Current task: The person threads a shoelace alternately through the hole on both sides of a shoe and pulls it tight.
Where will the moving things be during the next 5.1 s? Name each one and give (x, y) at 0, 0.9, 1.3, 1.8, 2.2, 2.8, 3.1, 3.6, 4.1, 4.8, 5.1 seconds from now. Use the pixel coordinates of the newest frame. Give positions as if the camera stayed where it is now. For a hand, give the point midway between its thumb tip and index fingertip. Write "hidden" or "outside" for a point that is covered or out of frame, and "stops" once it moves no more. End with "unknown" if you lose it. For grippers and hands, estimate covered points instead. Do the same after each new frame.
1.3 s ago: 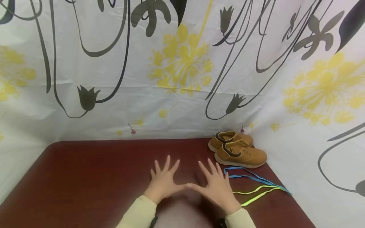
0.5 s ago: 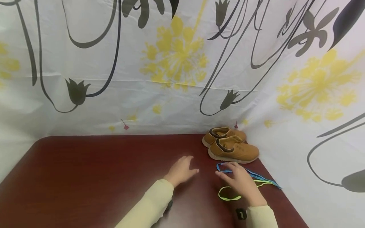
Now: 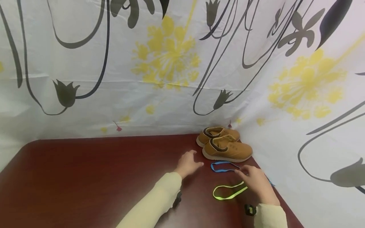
tan leather shoe: (227, 151) (227, 151) (230, 150) (230, 150) (226, 151) (215, 152) (208, 153) (197, 156) (185, 161) (171, 169) (160, 173)
neon green shoelace: (236, 191) (236, 191) (236, 191) (247, 186) (248, 186) (246, 187) (243, 186) (240, 185) (237, 184) (225, 173) (217, 174)
left hand: (203, 159) (214, 150) (217, 149) (216, 149) (211, 150) (198, 152) (192, 153) (180, 156) (166, 162) (149, 174) (136, 181)
right hand: (240, 174) (257, 183) (256, 184) (251, 186) (251, 185) (251, 184) (249, 182) (248, 184) (244, 184) (238, 176) (229, 177)

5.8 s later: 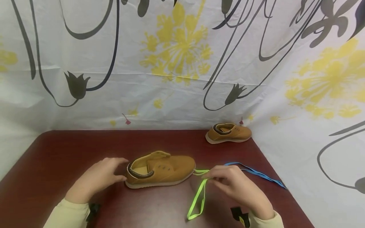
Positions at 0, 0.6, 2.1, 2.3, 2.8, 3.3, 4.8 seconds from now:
neon green shoelace: (201, 190) (186, 194) (183, 197) (184, 198) (187, 199) stops
left hand: (131, 171) (138, 160) (172, 169) (171, 169) (172, 171) (172, 171) (167, 168)
right hand: (210, 181) (190, 182) (180, 167) (179, 166) (178, 168) (181, 169) (174, 171)

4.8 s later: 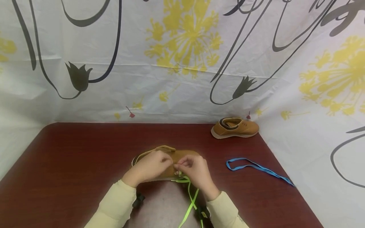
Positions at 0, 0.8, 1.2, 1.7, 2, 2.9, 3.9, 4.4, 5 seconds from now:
neon green shoelace: (192, 198) (192, 198) (192, 198) (192, 198) (192, 198) (189, 196) (180, 190) (179, 186) (175, 174)
left hand: (172, 165) (173, 172) (177, 168) (177, 164) (177, 161) (178, 163) (177, 151) (175, 141) (143, 120)

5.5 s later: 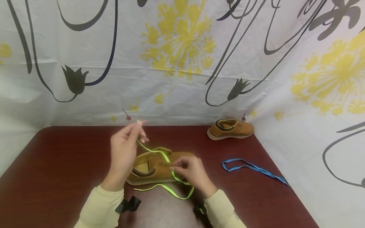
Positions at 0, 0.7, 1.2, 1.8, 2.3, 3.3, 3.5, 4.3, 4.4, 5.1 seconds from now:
left hand: (147, 126) (170, 145) (169, 152) (169, 157) (168, 155) (169, 154) (170, 154) (164, 149) stops
right hand: (175, 168) (178, 153) (175, 150) (173, 150) (172, 150) (172, 151) (171, 151) (172, 148) stops

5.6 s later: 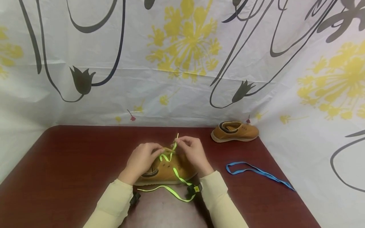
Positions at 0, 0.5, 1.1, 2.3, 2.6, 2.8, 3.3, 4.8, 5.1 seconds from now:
neon green shoelace: (179, 177) (178, 175) (176, 172) (174, 170) (173, 171) (174, 171) (175, 173) (173, 177) (173, 177)
left hand: (167, 151) (167, 151) (168, 151) (166, 149) (168, 167) (169, 168) stops
right hand: (178, 142) (190, 131) (203, 126) (203, 136) (190, 148) (184, 157) (176, 172) (172, 173) (172, 172)

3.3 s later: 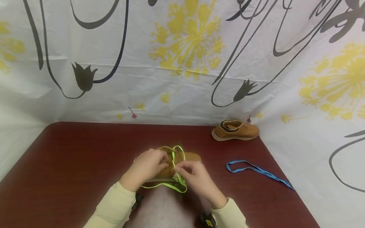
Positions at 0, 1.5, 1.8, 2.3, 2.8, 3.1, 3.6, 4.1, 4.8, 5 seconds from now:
left hand: (171, 166) (169, 169) (169, 168) (171, 161) (170, 158) (169, 157) (170, 152) (167, 147) (146, 132) (140, 127)
right hand: (177, 170) (173, 171) (173, 171) (178, 166) (195, 156) (190, 162) (187, 164) (181, 165) stops

